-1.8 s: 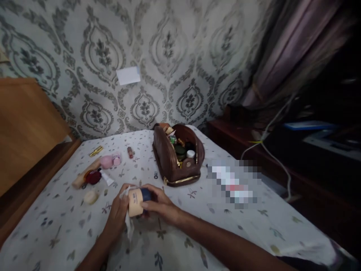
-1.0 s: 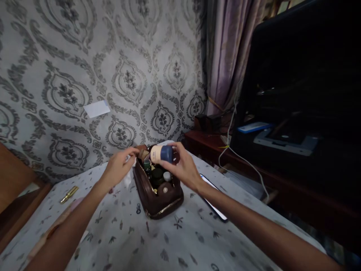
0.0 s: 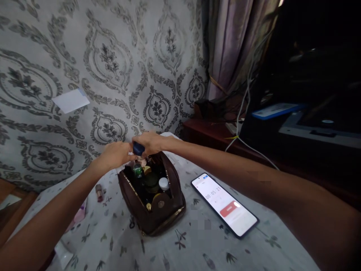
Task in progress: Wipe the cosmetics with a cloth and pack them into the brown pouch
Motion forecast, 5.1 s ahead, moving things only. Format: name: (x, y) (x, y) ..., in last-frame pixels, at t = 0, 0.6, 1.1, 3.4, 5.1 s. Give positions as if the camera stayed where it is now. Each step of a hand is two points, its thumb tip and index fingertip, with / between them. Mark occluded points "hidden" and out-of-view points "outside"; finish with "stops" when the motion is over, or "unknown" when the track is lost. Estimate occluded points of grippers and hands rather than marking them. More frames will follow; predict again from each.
white wiping cloth: (130, 158) (130, 155) (131, 155) (91, 233) outside
left hand: (137, 156)/(132, 154) (135, 156)/(131, 155) (137, 158)/(135, 151) (97, 209)/(102, 205) (85, 253)/(92, 247)
right hand: (142, 157)/(135, 145) (142, 162)/(131, 154) (143, 160)/(131, 152) (140, 153)/(137, 149) unknown

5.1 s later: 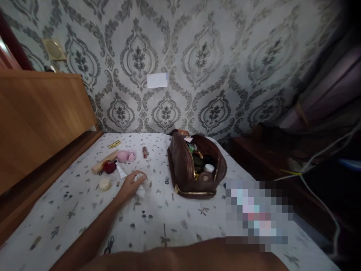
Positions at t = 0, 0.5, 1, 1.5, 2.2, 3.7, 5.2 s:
white wiping cloth: (140, 188) (139, 186) (138, 183) (137, 181) (141, 200) (134, 198) (125, 204)
pink round container: (122, 157) (122, 157) hidden hidden (151, 186) (142, 188) (134, 201)

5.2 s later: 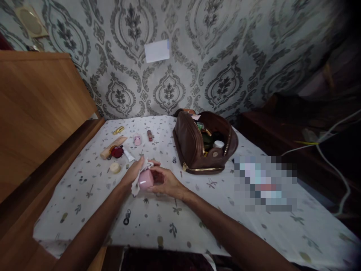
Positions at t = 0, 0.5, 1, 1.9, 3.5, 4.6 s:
white wiping cloth: (137, 183) (150, 174) (152, 174) (151, 185) (201, 126) (199, 126)
pink round container: (146, 180) (155, 166) (159, 166) (159, 166) (212, 118) hidden
left hand: (146, 153)/(158, 165) (151, 159)/(157, 163) (148, 156)/(153, 163) (154, 165)/(160, 158) (199, 120)/(205, 124) (199, 119)/(203, 119)
right hand: (147, 192)/(146, 171) (156, 173)/(155, 158) (154, 173)/(157, 158) (152, 174)/(154, 163) (213, 124)/(211, 114) (202, 124)/(196, 121)

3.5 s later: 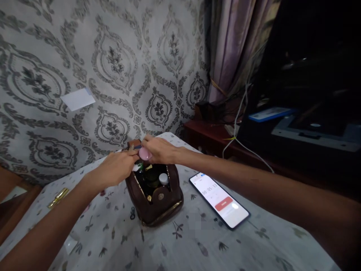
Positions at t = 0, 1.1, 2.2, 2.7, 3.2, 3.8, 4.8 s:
white wiping cloth: (136, 166) (134, 167) (113, 187) (99, 215) (114, 176) (128, 160) (116, 158)
left hand: (130, 162)/(141, 161) (129, 162)/(137, 157) (105, 179)/(114, 169) (92, 210)/(100, 200) (109, 161)/(118, 156) (130, 156)/(129, 160) (127, 148)/(132, 149)
right hand: (148, 159)/(143, 150) (142, 159)/(137, 157) (154, 156)/(149, 158) (146, 159)/(142, 158) (141, 160)/(139, 154) stops

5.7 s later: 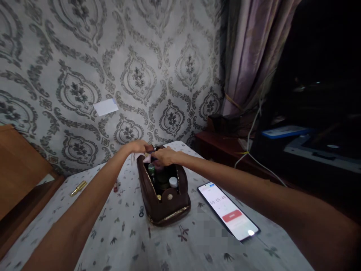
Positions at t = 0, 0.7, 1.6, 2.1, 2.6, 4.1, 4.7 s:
white wiping cloth: (134, 157) (136, 155) (71, 241) (65, 244) outside hidden (140, 192)
round dark red and amber cosmetic case: hidden hidden hidden (72, 224) (112, 249) hidden hidden
left hand: (143, 153)/(147, 153) (139, 144)/(143, 143) (71, 228)/(70, 211) (71, 237)/(73, 213) (102, 248)/(111, 234) (119, 203)/(128, 194) (149, 165)/(154, 165)
right hand: (155, 164)/(154, 160) (157, 158)/(155, 159) outside (104, 254)/(102, 252) (106, 260)/(106, 248) (162, 183)/(161, 174) (163, 178)/(158, 167)

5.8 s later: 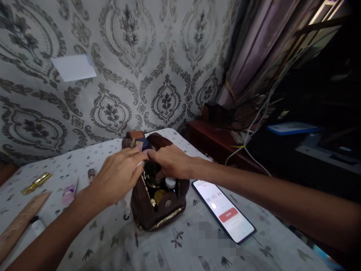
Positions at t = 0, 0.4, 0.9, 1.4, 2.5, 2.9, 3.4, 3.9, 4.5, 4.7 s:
white wiping cloth: (124, 202) (128, 198) (127, 198) (92, 223) hidden hidden hidden hidden hidden (141, 240)
left hand: (141, 160)/(147, 161) (140, 160)/(148, 161) (140, 160)/(147, 161) (99, 184)/(104, 173) (154, 230)/(156, 196) (153, 225)/(160, 195) (145, 232)/(160, 201) (143, 234)/(163, 203) (146, 227)/(162, 196) (140, 239)/(148, 208)
right hand: (157, 177)/(150, 159) (156, 175)/(148, 159) (158, 177)/(150, 161) (159, 161)/(157, 165) (162, 172)/(156, 167) (161, 172)/(157, 169) (156, 186)/(147, 187) (153, 188)/(151, 196) (171, 165)/(173, 179) unknown

